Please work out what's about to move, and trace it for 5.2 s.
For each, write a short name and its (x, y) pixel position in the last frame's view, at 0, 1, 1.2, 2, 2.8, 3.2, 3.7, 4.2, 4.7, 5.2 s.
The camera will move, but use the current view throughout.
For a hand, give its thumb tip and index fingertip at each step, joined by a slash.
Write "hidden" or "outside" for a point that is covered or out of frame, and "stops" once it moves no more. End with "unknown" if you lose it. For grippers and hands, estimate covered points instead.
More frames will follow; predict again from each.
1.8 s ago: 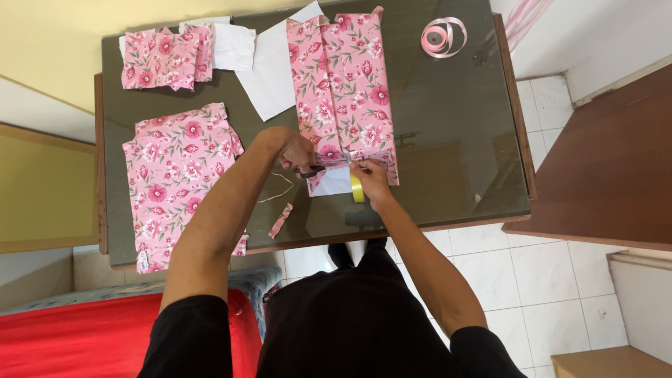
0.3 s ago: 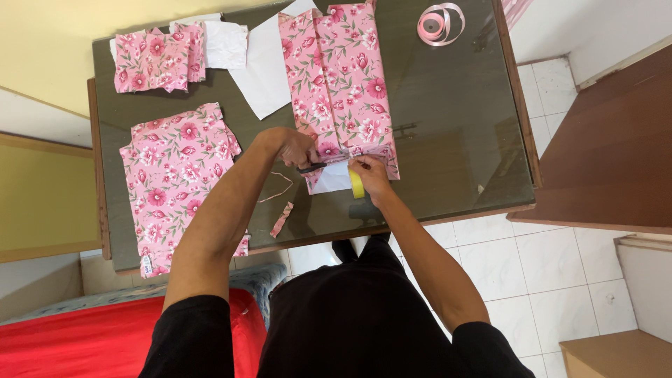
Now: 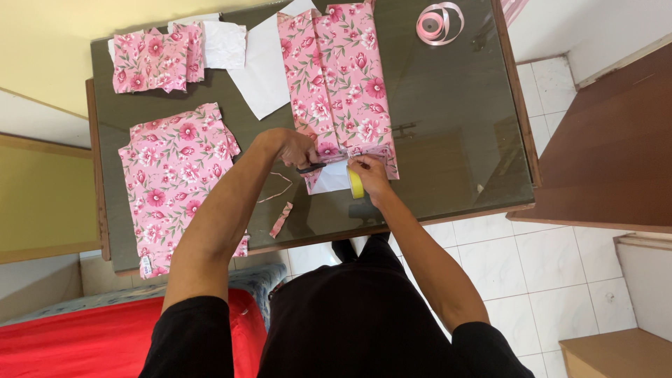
scissors with black and pink handles: (320, 165) (322, 163) (322, 164) (325, 162) (326, 163) (328, 163) (333, 192) (343, 200) (354, 195) (358, 198)
yellow roll of clear tape: (356, 184) (356, 181) (356, 182) (357, 181) (356, 183) (360, 188) (417, 175) (451, 157) (447, 150) (444, 144)
left hand: (302, 169)/(313, 173) (304, 168)/(313, 173) (303, 169)/(311, 171) (308, 168)/(316, 173) (312, 172)/(322, 174) (314, 173)/(323, 174) (320, 204)/(324, 199) (334, 212)/(333, 197) (341, 205)/(340, 201) (373, 163)/(365, 149)
right hand: (349, 163)/(348, 165) (348, 162)/(348, 166) (348, 162)/(347, 165) (348, 163)/(347, 164) (347, 164)/(346, 166) (349, 170)/(349, 172) (415, 149)/(415, 151) (455, 132)/(453, 134) (433, 148)/(438, 145) (428, 150)/(441, 118)

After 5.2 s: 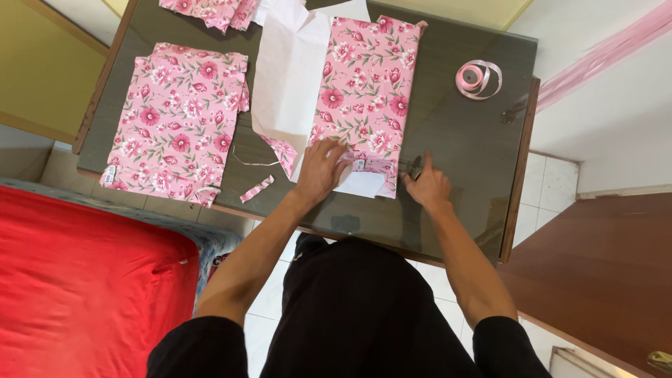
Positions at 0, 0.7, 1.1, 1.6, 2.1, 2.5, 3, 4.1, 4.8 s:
yellow roll of clear tape: (418, 174) (437, 188) stops
pink floral wrapping paper around a box: (346, 100) (350, 103) (348, 102) (352, 105) (350, 102) (350, 99) (366, 96) (364, 102) (369, 98)
left hand: (347, 163)/(345, 148) (356, 164)/(349, 135) (356, 157)/(347, 133) (349, 160)/(349, 137) (286, 143)/(248, 138) (280, 141)/(256, 127) (331, 151)/(335, 140) (339, 184)/(348, 166) (334, 168)/(338, 152)
right hand: (406, 178)/(430, 154) (381, 155)/(384, 142) (459, 143)/(456, 139) (390, 146)/(391, 140) (359, 162)/(362, 144) (359, 160)/(359, 143) (362, 153)/(362, 142) (357, 161)/(353, 138) (354, 159)/(353, 137)

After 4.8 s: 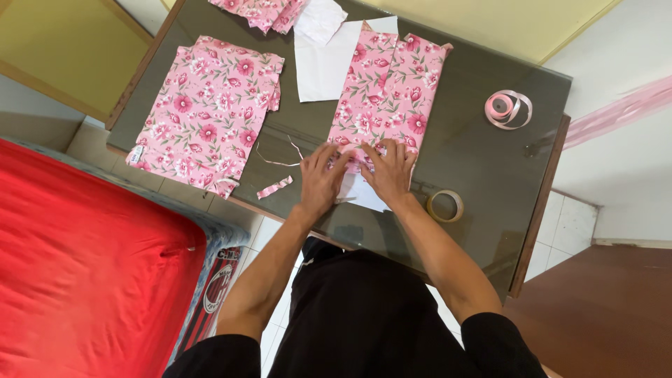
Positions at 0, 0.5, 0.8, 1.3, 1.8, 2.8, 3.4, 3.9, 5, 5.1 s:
left hand: (341, 174)/(346, 159) (345, 164)/(353, 148) (346, 161)/(355, 143) (351, 166)/(355, 146) (352, 167)/(356, 147) (347, 163)/(355, 144) (354, 167)/(358, 158) (352, 168)/(353, 160) stops
right hand: (362, 168)/(364, 146) (361, 169)/(362, 146) (359, 170)/(361, 147) (361, 167)/(362, 145) (356, 167)/(362, 146) (356, 168)/(363, 146) (357, 172)/(362, 148) (450, 191)/(454, 181) (426, 197)/(429, 195) (427, 195)/(430, 194)

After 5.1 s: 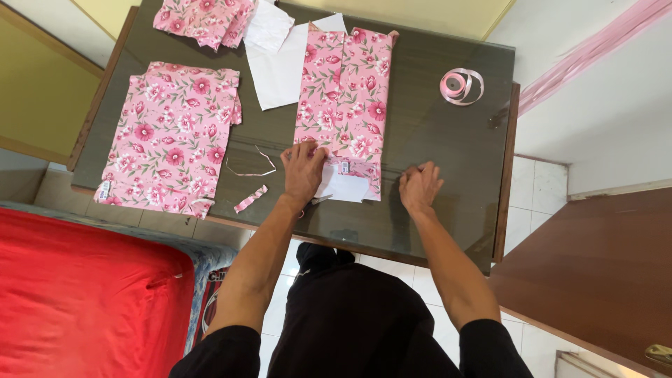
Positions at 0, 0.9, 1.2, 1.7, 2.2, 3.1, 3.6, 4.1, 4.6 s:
yellow roll of clear tape: (414, 182) (339, 182) (336, 177) (334, 177) (338, 174) (334, 180) stops
left hand: (323, 159)/(325, 153) (317, 166)/(325, 146) (317, 164)/(324, 145) (337, 189)/(322, 158) (338, 195)/(336, 186) (328, 195)/(328, 193) stops
right hand: (403, 177)/(406, 176) (340, 158)/(340, 157) (335, 154)/(335, 150) (335, 151)/(338, 153) (336, 148)/(339, 152) (335, 142)/(340, 142) (335, 144)/(338, 143) (339, 142)/(343, 143) (338, 142)/(345, 145)

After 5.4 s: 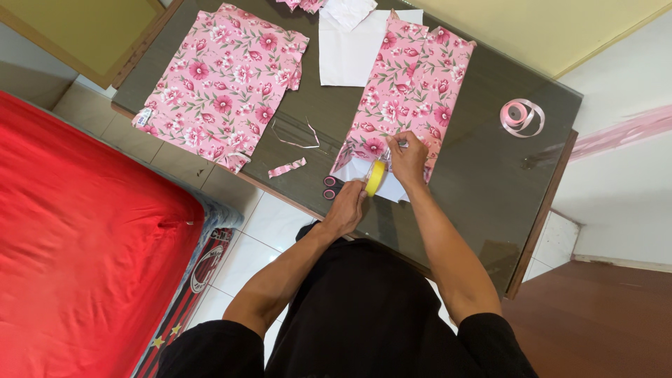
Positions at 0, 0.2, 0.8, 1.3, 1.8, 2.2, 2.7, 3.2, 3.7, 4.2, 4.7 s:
scissors with black and pink handles: (336, 187) (336, 187) (336, 187) (336, 187) (336, 187) (336, 187) (336, 187) (336, 187) (336, 187) (351, 192) (339, 198)
left hand: (365, 192)/(366, 189) (365, 192)/(366, 189) (366, 190)/(365, 189) (365, 187)/(363, 185) (365, 181)/(363, 180) (365, 181)/(362, 179) (365, 181)/(363, 179) (366, 182)/(362, 181) (364, 193)/(365, 186) (336, 196)/(346, 182) (320, 202)/(329, 189)
right hand: (388, 137)/(394, 141) (387, 135)/(394, 140) (387, 136)/(398, 140) (390, 137)/(394, 136) (381, 151)/(383, 144) (380, 150)/(387, 140) (378, 151)/(386, 140) (387, 153)/(392, 136) (379, 168)/(381, 165) stops

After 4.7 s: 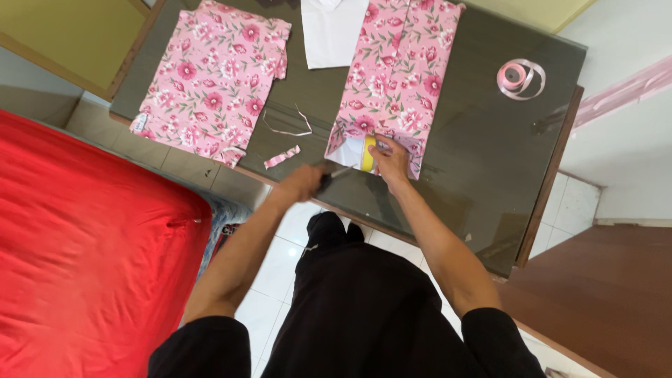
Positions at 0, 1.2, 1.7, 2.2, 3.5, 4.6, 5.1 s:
scissors with black and pink handles: (330, 177) (340, 139) (342, 138) (343, 137) (348, 141) (353, 170) (353, 170)
yellow roll of clear tape: (369, 153) (364, 154) (365, 155) (365, 155) (382, 172) (451, 164) (451, 164)
left hand: (316, 186)/(324, 173) (326, 147)/(323, 144) (324, 143)/(322, 142) (326, 143)/(325, 139) (332, 148)/(340, 139) (363, 130)/(362, 92) (364, 128)/(366, 94)
right hand: (370, 147)/(375, 137) (366, 152)/(373, 139) (365, 151)/(372, 138) (365, 151)/(372, 139) (375, 154)/(375, 142) (382, 135)/(394, 105) (373, 128)/(383, 103)

